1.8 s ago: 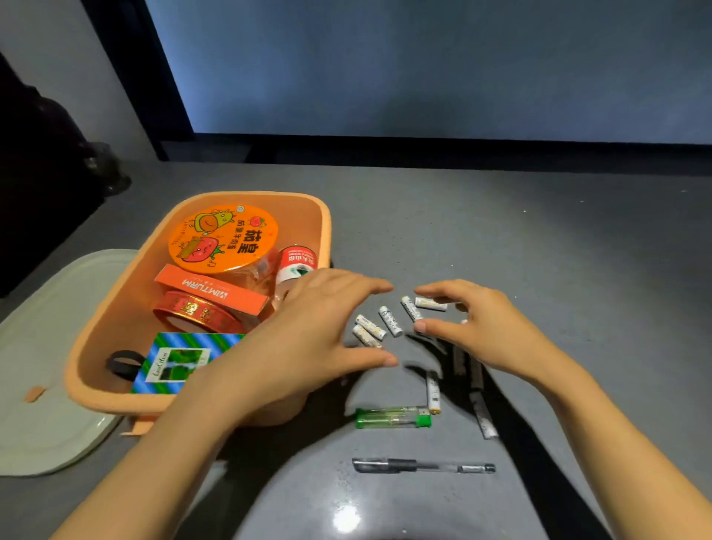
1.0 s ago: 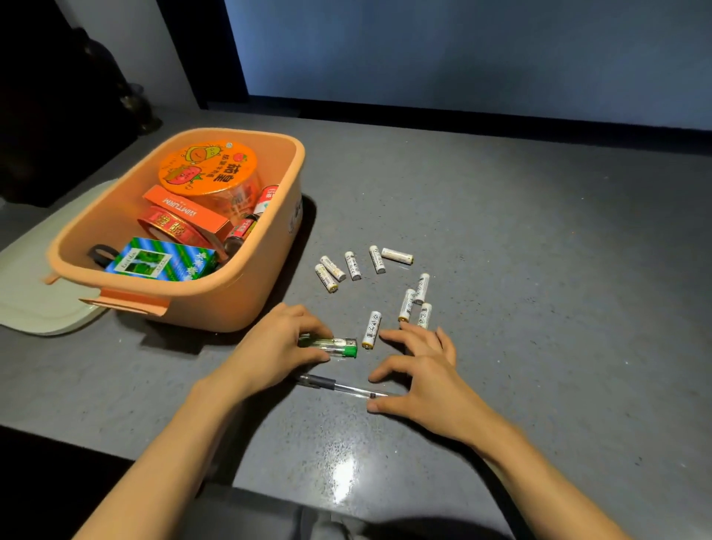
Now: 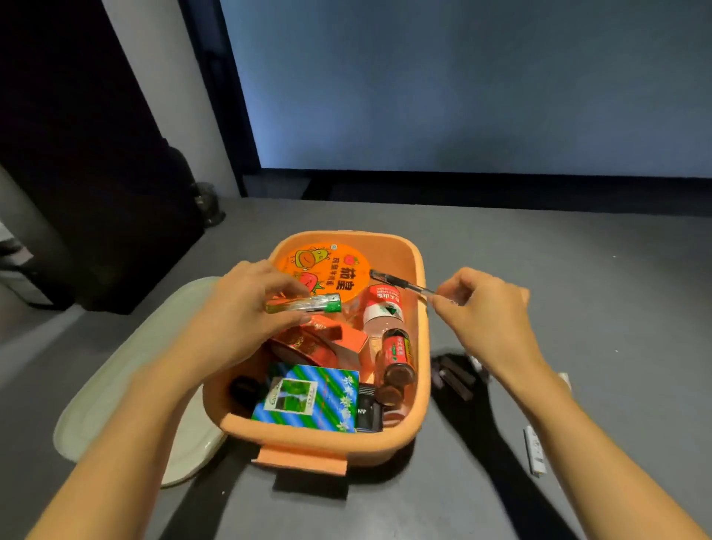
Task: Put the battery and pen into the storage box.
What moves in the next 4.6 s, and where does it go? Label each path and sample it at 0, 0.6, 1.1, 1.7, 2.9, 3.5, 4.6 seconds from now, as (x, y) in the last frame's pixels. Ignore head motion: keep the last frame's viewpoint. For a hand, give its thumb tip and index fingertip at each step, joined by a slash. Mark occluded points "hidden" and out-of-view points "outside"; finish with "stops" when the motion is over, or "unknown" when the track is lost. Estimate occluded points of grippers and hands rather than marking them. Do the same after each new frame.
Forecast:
clear pen with black cap: (412, 287) (372, 355) (372, 355) hidden hidden hidden hidden
green lighter: (305, 304) (343, 310) (369, 309) hidden hidden hidden hidden
bunch of white batteries: (545, 434) (545, 434) (545, 434) (545, 434) (558, 422) (560, 425) (522, 441)
left hand: (308, 317)/(310, 292) (345, 320)/(352, 297) (339, 313)/(343, 278) (471, 365)/(466, 318) (564, 438)/(549, 377) (572, 450)/(561, 391) (546, 476)/(525, 406)
right hand: (429, 290)/(437, 299) (383, 294)/(380, 303) (376, 311)/(378, 296) (499, 340)/(501, 316) (609, 496)/(593, 437) (568, 459)/(553, 391) (534, 473)/(511, 416)

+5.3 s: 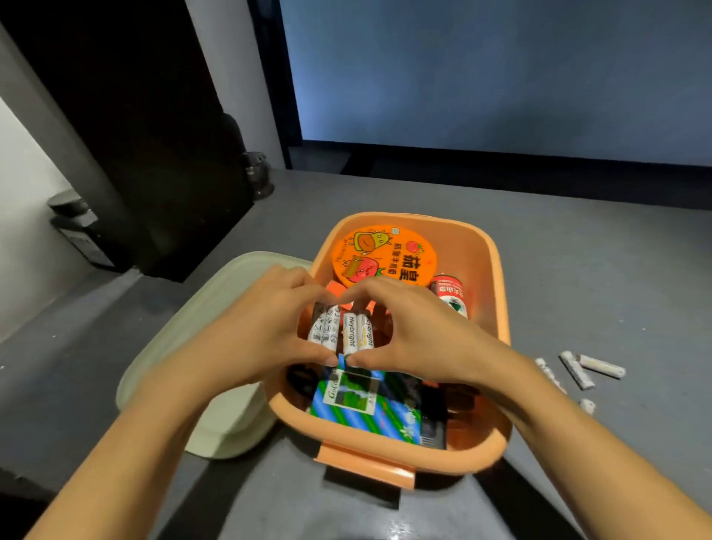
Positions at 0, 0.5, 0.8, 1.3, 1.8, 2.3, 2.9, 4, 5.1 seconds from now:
bunch of white batteries: (576, 371) (576, 371) (576, 371) (576, 371) (566, 376) (557, 375) (562, 372) (343, 343) hidden
left hand: (339, 363)/(343, 299) (414, 361)/(412, 288) (620, 418)/(609, 334) (604, 448)/(586, 385) (604, 445)/(591, 380) (591, 413)/(543, 363) (575, 391)/(553, 346) (341, 362)/(350, 301) (648, 480)/(613, 388)
right hand: (344, 361)/(335, 301) (427, 324)/(428, 257) (614, 375)/(612, 314) (628, 397)/(611, 342) (587, 399)/(560, 344) (573, 400)/(541, 339) (576, 400)/(549, 352) (344, 373)/(336, 308) (605, 428)/(575, 365)

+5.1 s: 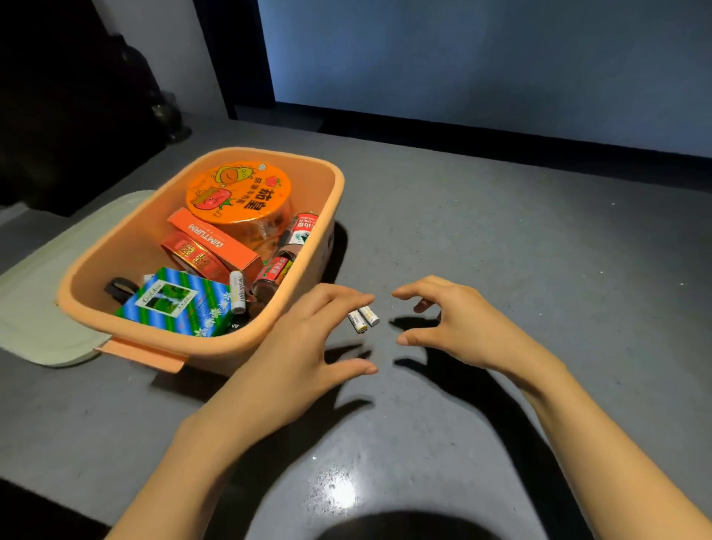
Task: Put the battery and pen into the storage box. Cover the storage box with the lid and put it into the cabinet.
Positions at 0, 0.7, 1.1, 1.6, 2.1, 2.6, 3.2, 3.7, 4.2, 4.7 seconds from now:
pale lid with orange handle: (50, 289) (50, 289) (50, 289) (50, 289) (50, 289) (50, 289) (87, 272) outside outside (97, 190)
white battery: (357, 321) (354, 316) (385, 281) (154, 254) hidden hidden hidden hidden hidden hidden
white battery: (368, 315) (367, 312) (395, 268) (195, 267) hidden hidden hidden hidden hidden hidden
left hand: (379, 367)/(377, 296) (370, 330)/(343, 270) (401, 305)/(375, 222) (160, 282)/(156, 194) (129, 268)/(135, 191) (52, 240)/(58, 187) (48, 231)/(48, 206) outside outside (137, 258)/(135, 138)
right hand: (393, 340)/(387, 289) (368, 335)/(348, 281) (393, 300)/(372, 231) (177, 293)/(181, 224) (145, 268)/(166, 207) (45, 238)/(74, 181) (21, 241)/(59, 194) outside/(16, 140) outside (189, 205)/(230, 103)

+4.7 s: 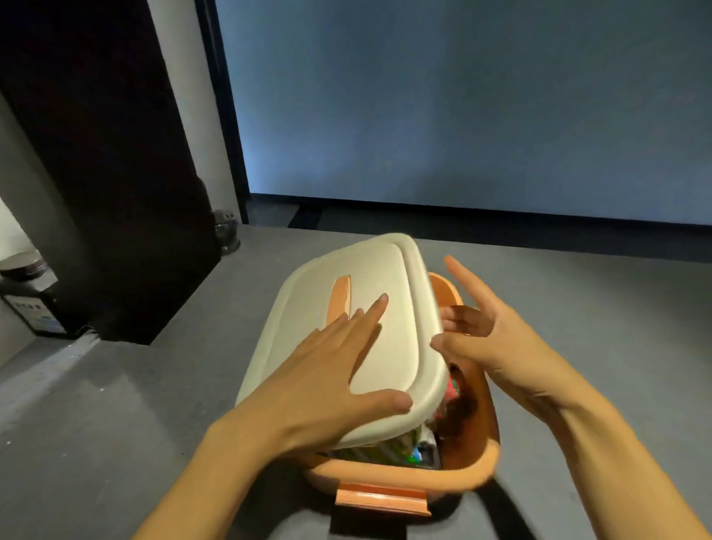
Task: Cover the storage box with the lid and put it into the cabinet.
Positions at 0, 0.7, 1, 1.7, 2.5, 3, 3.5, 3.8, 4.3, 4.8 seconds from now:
orange storage box: (412, 445) (412, 445) (412, 445) (412, 445) (423, 515) (435, 490) (429, 492) stops
pale lid with orange handle: (345, 340) (392, 367) (384, 370) (382, 367) (402, 393) (432, 387) (437, 385) stops
left hand: (420, 403)/(391, 294) (483, 475)/(461, 342) (466, 472)/(454, 361) (376, 347)/(356, 300) (423, 394)/(402, 350) (478, 388)/(411, 325) (355, 337)/(288, 344) (350, 331)/(295, 352) (351, 333)/(298, 344) (374, 347)/(323, 299)
right hand: (423, 343)/(442, 254) (439, 405)/(447, 318) (430, 413)/(449, 335) (398, 365)/(446, 325) (434, 328)/(446, 310) (502, 346)/(554, 328) (516, 354)/(586, 371) (515, 352)/(557, 384) (513, 354)/(570, 366) (507, 361)/(555, 330)

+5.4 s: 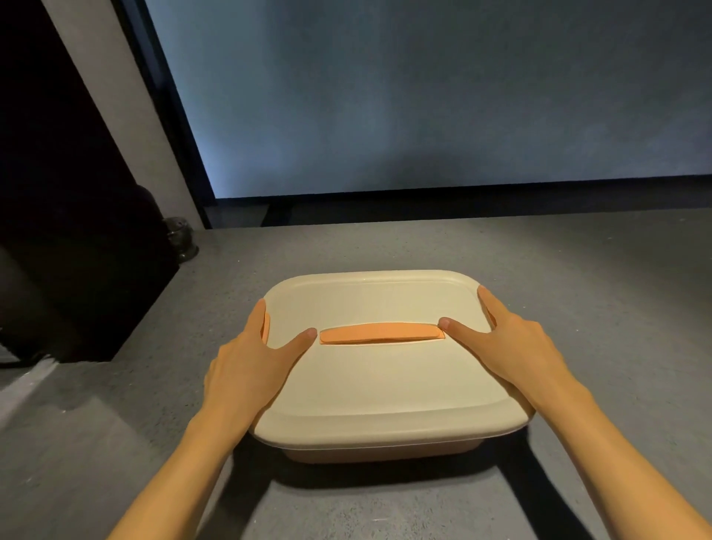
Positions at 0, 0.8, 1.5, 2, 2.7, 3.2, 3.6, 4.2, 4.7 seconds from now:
orange storage box: (384, 453) outside hidden hidden hidden hidden hidden hidden hidden
pale lid with orange handle: (385, 354) outside hidden hidden hidden hidden hidden hidden hidden
right hand: (444, 320)/(478, 280) outside unknown

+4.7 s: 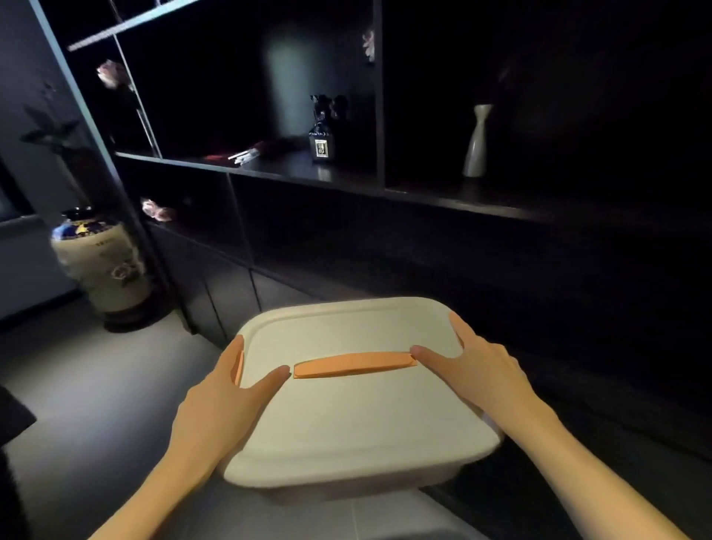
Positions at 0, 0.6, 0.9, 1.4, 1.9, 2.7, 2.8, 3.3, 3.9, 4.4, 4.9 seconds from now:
orange storage box: (362, 488) (338, 345) (344, 325) (348, 310) (355, 295) (367, 284) stops
pale lid with orange handle: (356, 386) (360, 304) (372, 294) (374, 282) (375, 266) (385, 255) stops
dark cabinet door: hidden (401, 422) (401, 422) (401, 422) (401, 422) (401, 422) (401, 422) (401, 422) (424, 407) (409, 434) (433, 530)
left hand: (283, 364)/(242, 328) (320, 271)/(308, 250) (340, 262)/(334, 245) (342, 270)/(348, 251) (338, 281)/(354, 255) (345, 268)/(356, 253) (337, 277)/(342, 256) (339, 319)/(347, 305) (330, 316)/(336, 300) (322, 320)/(331, 303) (339, 324)/(352, 305)
right hand: (413, 346)/(443, 307) (393, 284)/(438, 275) (399, 282)/(440, 278) (395, 275)/(433, 269) (366, 291)/(395, 268) (376, 284)/(400, 267) (361, 297)/(383, 274) (358, 337)/(377, 323) (353, 338)/(382, 322) (341, 347)/(369, 352) (373, 405)/(411, 414)

